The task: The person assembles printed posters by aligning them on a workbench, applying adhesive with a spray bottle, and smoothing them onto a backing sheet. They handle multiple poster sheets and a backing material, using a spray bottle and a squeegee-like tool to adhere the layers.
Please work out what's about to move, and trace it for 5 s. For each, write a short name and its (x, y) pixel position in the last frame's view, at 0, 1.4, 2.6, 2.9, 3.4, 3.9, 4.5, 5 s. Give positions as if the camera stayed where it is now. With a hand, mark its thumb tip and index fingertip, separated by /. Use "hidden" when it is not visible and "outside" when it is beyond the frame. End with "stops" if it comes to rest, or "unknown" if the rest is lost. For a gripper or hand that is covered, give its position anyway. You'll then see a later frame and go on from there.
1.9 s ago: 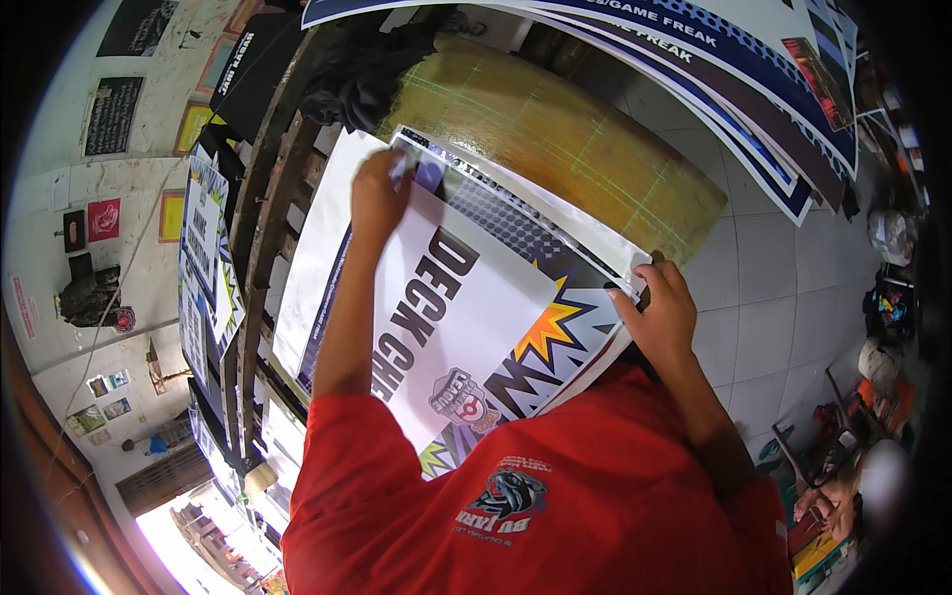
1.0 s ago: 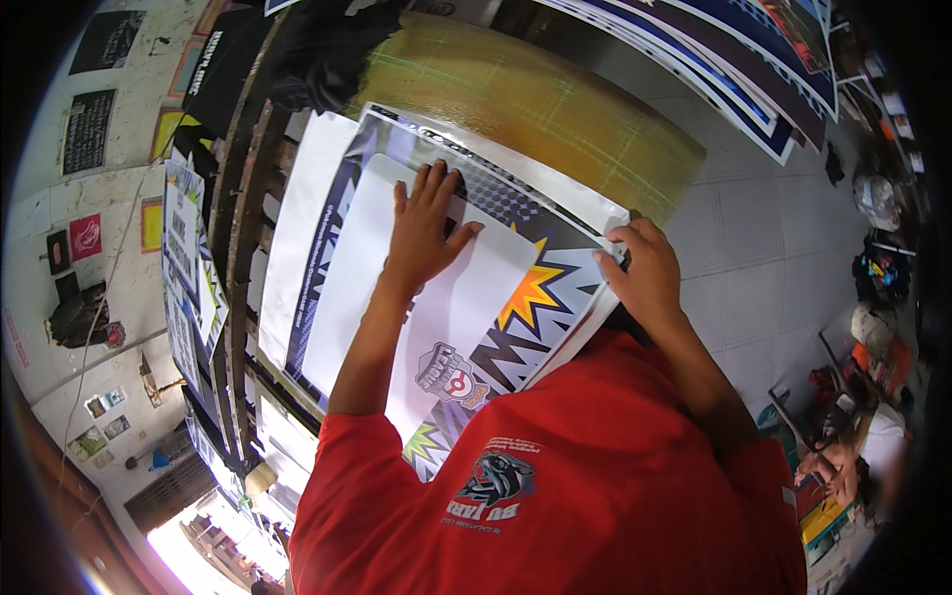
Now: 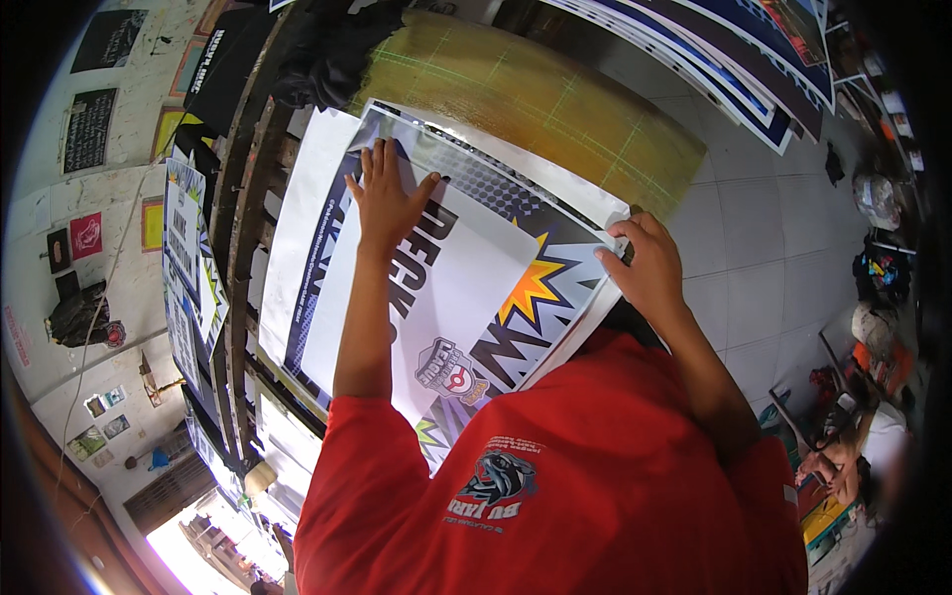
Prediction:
left hand: (439, 180)/(390, 143) (515, 241)/(492, 183) (443, 163)/(390, 127) (443, 163)/(391, 125) (369, 122)/(387, 97) (371, 122)/(382, 103) stops

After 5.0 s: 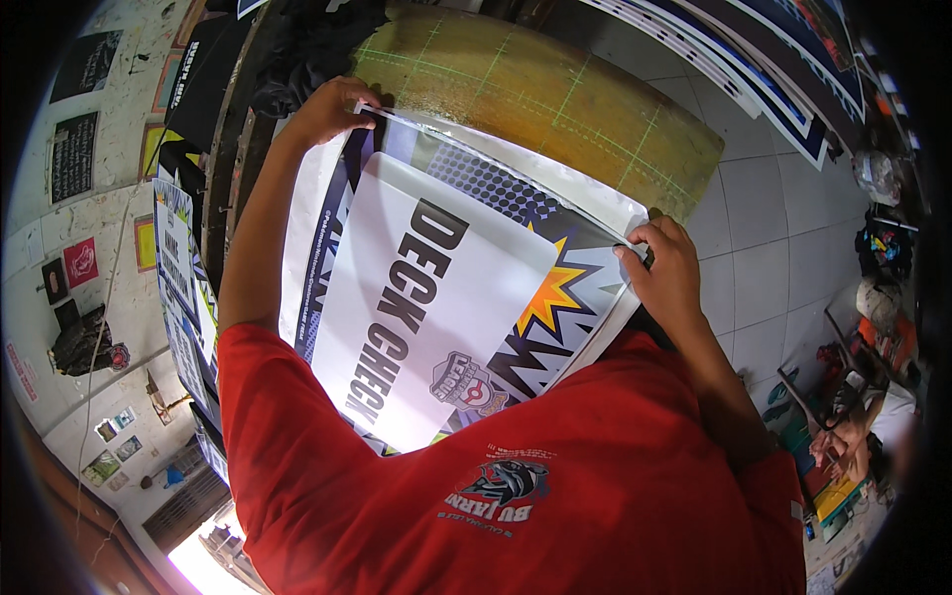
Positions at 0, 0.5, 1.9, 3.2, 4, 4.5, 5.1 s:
left hand: (369, 128)/(376, 107) (371, 127)/(376, 107) (367, 120)/(356, 113) (364, 109)/(373, 101) stops
right hand: (623, 253)/(636, 242) (623, 254)/(636, 243) (619, 268)/(623, 248) (618, 264)/(619, 250) (618, 267)/(616, 248) (613, 265)/(618, 250) (554, 211)/(559, 204)

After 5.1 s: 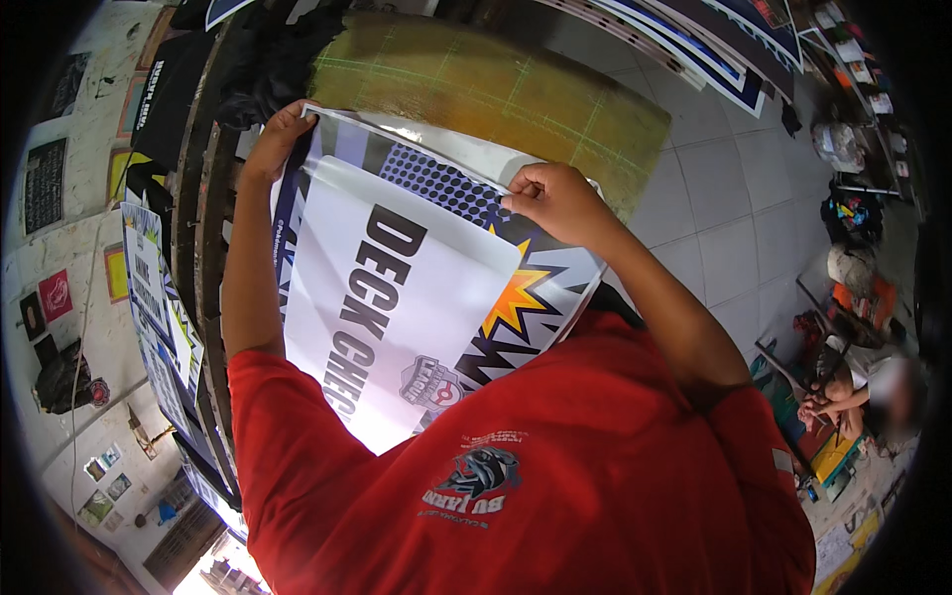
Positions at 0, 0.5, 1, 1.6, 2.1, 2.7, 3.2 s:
right hand: (509, 207)/(514, 200) (571, 242)/(570, 235) (561, 228)/(563, 234) (571, 237)/(567, 235) (581, 252)/(576, 236) stops

